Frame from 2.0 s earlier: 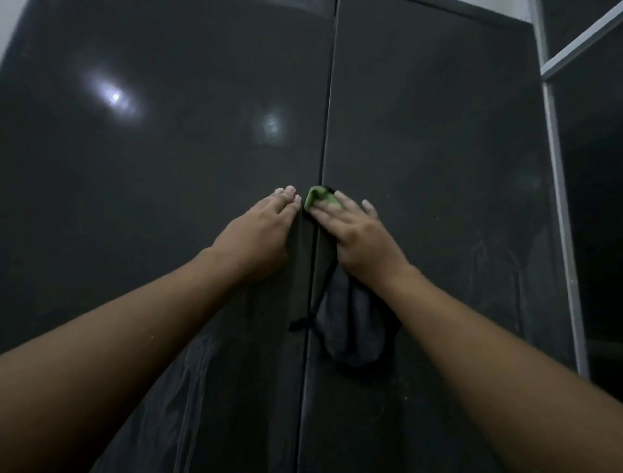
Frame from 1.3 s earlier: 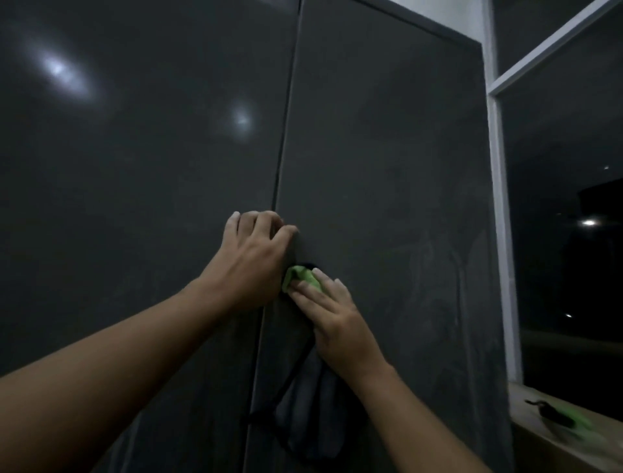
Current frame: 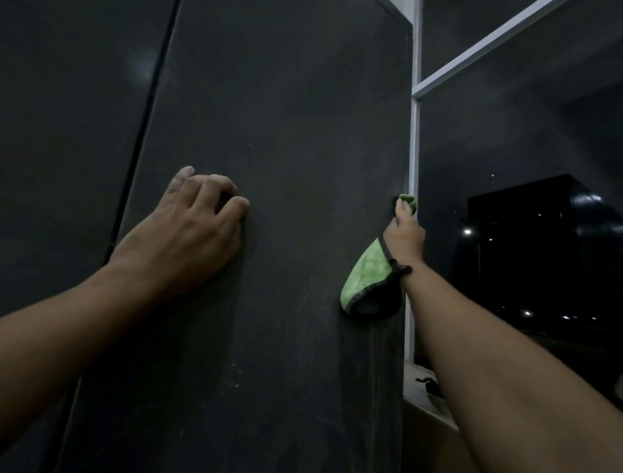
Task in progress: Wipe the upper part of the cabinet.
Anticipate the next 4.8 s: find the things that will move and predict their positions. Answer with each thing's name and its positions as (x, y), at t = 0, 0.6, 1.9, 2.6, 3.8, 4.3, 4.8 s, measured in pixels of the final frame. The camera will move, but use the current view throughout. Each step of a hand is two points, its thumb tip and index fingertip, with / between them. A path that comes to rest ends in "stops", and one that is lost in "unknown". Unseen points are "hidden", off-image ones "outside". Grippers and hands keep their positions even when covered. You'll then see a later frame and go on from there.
green and dark gray cleaning cloth: (378, 268) (382, 349) (227, 355) (153, 389) outside (2, 212) outside
left hand: (229, 229)/(233, 200) (225, 229)/(232, 201) (130, 269)/(159, 272) (5, 248)/(59, 167) outside (33, 178)/(79, 104) outside
right hand: (397, 221)/(399, 199) (400, 289)/(401, 268) (212, 285)/(168, 245) (130, 318)/(73, 296) outside (78, 175)/(88, 128) outside

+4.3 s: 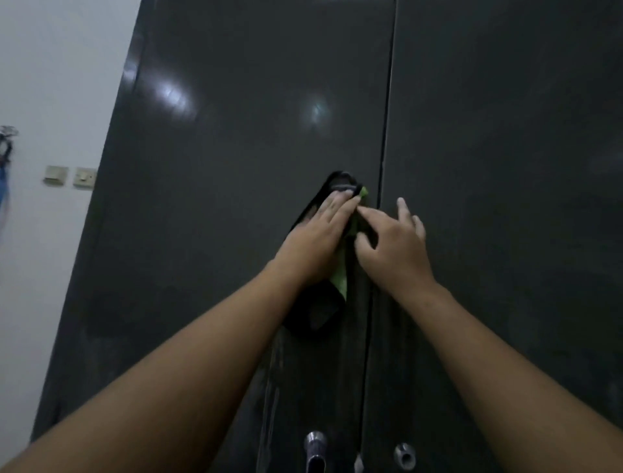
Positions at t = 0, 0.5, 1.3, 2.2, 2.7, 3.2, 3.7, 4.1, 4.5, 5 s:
green and dark gray cleaning cloth: (326, 258) (264, 314) (290, 379) (342, 338) (359, 304) (288, 341) (239, 402) (277, 331) (263, 370) (246, 360)
left hand: (335, 238)/(353, 193) (273, 288)/(262, 252) (310, 372)/(345, 355) (361, 325)/(366, 290) (366, 276)/(374, 246) (281, 318)/(299, 284) (251, 370)/(273, 346) (287, 317)/(305, 289) (282, 347)/(297, 337) (140, 330)/(167, 297)
right hand: (361, 235)/(359, 206) (334, 303)/(320, 257) (374, 298)/(351, 252) (392, 299)/(378, 269) (399, 318)/(393, 263) (347, 352)/(334, 296) (314, 344)/(326, 286) (333, 345)/(334, 279) (303, 374)/(289, 319) (233, 358)/(267, 299)

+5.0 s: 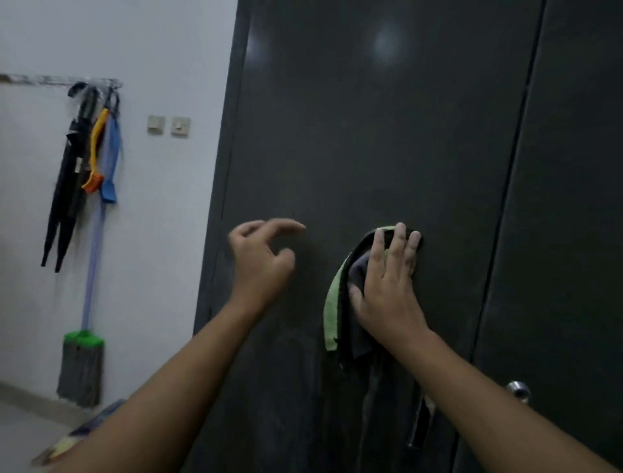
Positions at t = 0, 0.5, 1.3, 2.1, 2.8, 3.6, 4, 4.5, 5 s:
green and dark gray cleaning cloth: (362, 291) (279, 293) (230, 320) (245, 368) (238, 381) (282, 381) (304, 338) (282, 288) (236, 377)
left hand: (281, 254)/(303, 227) (196, 237)/(211, 227) (185, 292)/(203, 276) (182, 301)/(198, 286) (176, 333)/(197, 321) (212, 342)/(193, 314) (209, 343)/(190, 314) (200, 339)/(197, 323) (213, 346)/(213, 317)
right hand: (350, 288)/(382, 237) (262, 263)/(241, 248) (208, 294)/(195, 290) (236, 352)/(212, 350) (230, 356)/(211, 355) (275, 341)/(257, 331) (301, 292)/(287, 284) (281, 256)/(264, 245) (233, 348)/(205, 320)

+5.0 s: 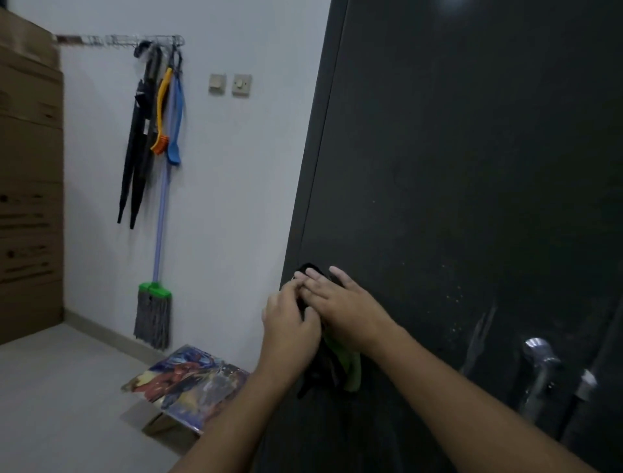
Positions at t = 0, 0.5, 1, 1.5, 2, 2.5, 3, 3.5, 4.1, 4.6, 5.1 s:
green and dark gray cleaning cloth: (329, 336) (352, 317) (460, 308) (430, 325) (466, 355) (480, 293) (492, 330) (544, 330) (560, 271) outside outside
left hand: (308, 304)/(305, 277) (352, 295)/(338, 260) (495, 307)/(509, 282) (427, 295)/(447, 275) (477, 336)/(493, 312) (480, 265)/(506, 240) (518, 302)/(545, 295) (577, 318)/(620, 317) (584, 225)/(621, 213) outside (582, 348)/(559, 325)
right hand: (322, 309)/(295, 279) (517, 348)/(525, 298) (530, 369)/(521, 389) (526, 370)/(527, 389) (525, 368)/(518, 385) (537, 371)/(518, 384) (536, 368)/(519, 377) (525, 373)/(507, 362) (572, 392)/(619, 345) outside outside

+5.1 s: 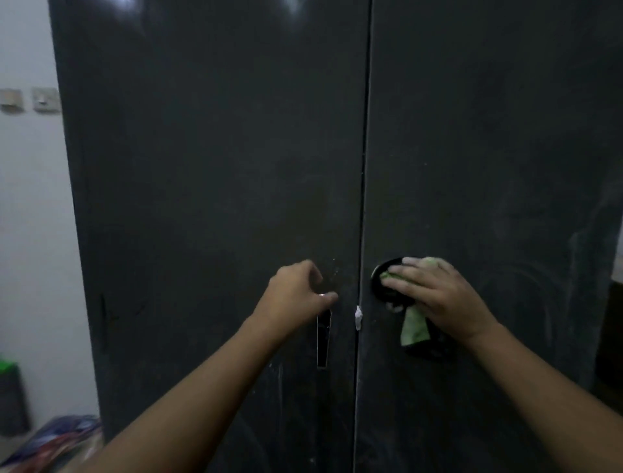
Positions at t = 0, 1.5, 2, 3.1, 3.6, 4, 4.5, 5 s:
green and dark gray cleaning cloth: (417, 307) (298, 273) (359, 296) (448, 327) (492, 256) (493, 252) (436, 245) (447, 84)
left hand: (332, 294)/(320, 281) (320, 326)/(322, 289) (317, 327)/(323, 314) (389, 257)/(410, 221) (428, 252)/(423, 214) (398, 238)/(406, 210) (364, 197)/(378, 163) (380, 61)/(391, 27)
right hand: (416, 288)/(386, 275) (293, 266)/(266, 256) (361, 282)/(334, 276) (450, 310)/(429, 285) (473, 234)/(489, 196) (489, 213)/(473, 188) (398, 211)/(378, 197) (456, 29)/outside

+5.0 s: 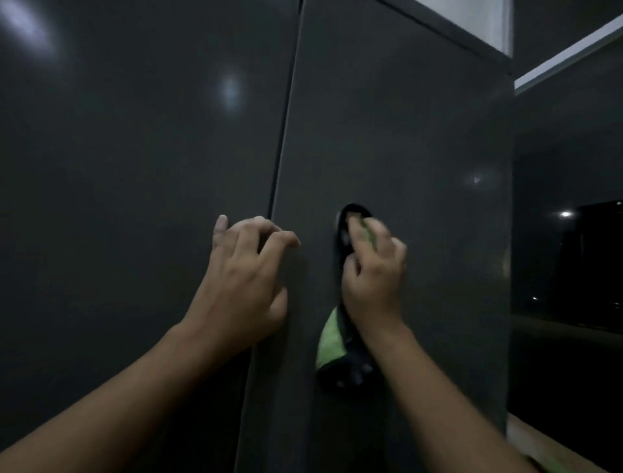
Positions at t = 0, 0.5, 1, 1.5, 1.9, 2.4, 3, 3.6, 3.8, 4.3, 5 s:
green and dark gray cleaning cloth: (349, 307) (326, 305) (125, 275) (175, 167) (63, 274) (217, 145) (169, 164) (291, 195) (337, 171) (318, 191) (438, 186)
left hand: (273, 285)/(290, 245) (234, 260)/(261, 233) (36, 160)/(67, 131) (5, 143)/(28, 103) outside (18, 151)/(49, 131) (149, 134)/(129, 99) (346, 174)/(332, 142) (389, 152)/(376, 123) (329, 158)/(317, 126) (487, 168)/(484, 154)
right hand: (358, 254)/(354, 216) (329, 258)/(311, 234) (61, 245)/(51, 208) (180, 115)/(186, 84) (3, 272)/outside (236, 83)/(236, 56) (149, 145)/(139, 97) (439, 199)/(416, 178) (475, 201)/(460, 175) (494, 213)/(506, 190) (523, 227)/(505, 214)

